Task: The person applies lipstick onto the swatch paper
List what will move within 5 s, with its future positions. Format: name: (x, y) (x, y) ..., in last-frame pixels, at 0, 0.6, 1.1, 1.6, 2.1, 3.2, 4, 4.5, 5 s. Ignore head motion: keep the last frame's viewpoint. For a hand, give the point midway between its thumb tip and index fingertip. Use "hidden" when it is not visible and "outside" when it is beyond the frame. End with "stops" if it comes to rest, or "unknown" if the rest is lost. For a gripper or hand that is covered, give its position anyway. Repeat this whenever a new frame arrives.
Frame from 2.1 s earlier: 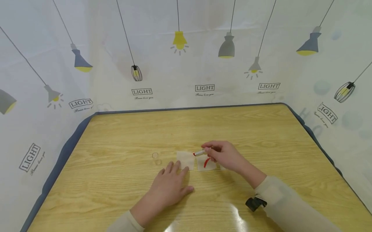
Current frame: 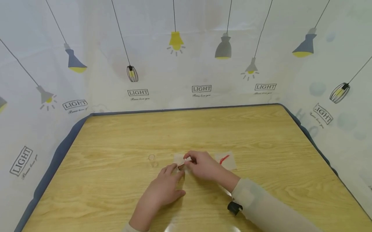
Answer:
red lipstick in a silver tube: (185, 163) (187, 156) (192, 154) (193, 153) (195, 152) (199, 147) (202, 145) (203, 148) (203, 149)
right hand: (185, 159) (187, 153) (191, 151) (193, 150) (194, 148) (200, 144) (205, 145) stops

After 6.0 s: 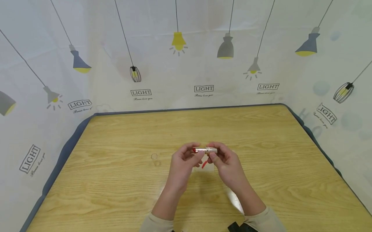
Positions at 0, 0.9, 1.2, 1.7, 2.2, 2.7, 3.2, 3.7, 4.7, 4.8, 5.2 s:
left hand: (202, 148) (201, 149) (201, 148) (201, 149) (201, 150) (201, 150) (200, 151) (202, 149) (198, 150) (196, 148) (172, 142)

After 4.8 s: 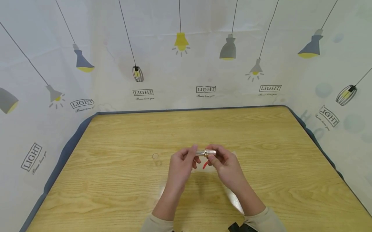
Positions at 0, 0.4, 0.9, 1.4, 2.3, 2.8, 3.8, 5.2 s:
clear plastic lipstick cap: (157, 160) (157, 160) (157, 160) (156, 158) (153, 153) (161, 147) (189, 150) (192, 150)
left hand: (198, 148) (174, 142) (159, 149) (160, 154) (158, 147) (165, 142) (186, 148) (189, 147)

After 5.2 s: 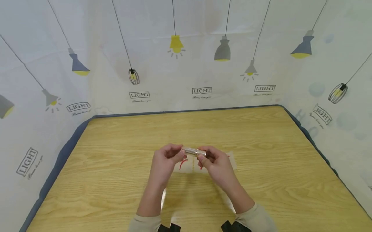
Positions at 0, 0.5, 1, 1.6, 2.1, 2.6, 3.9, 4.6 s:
red lipstick in a silver tube: (196, 151) (187, 153) (179, 155) (170, 154) (204, 145) (227, 149) (245, 158) (245, 157)
clear plastic lipstick cap: (188, 150) (182, 147) (177, 147) (169, 147) (202, 138) (226, 142) (245, 152) (246, 152)
left hand: (185, 147) (181, 142) (176, 141) (169, 141) (200, 133) (222, 136) (247, 148) (245, 147)
right hand: (197, 152) (189, 156) (179, 159) (173, 158) (205, 149) (225, 152) (241, 157) (240, 157)

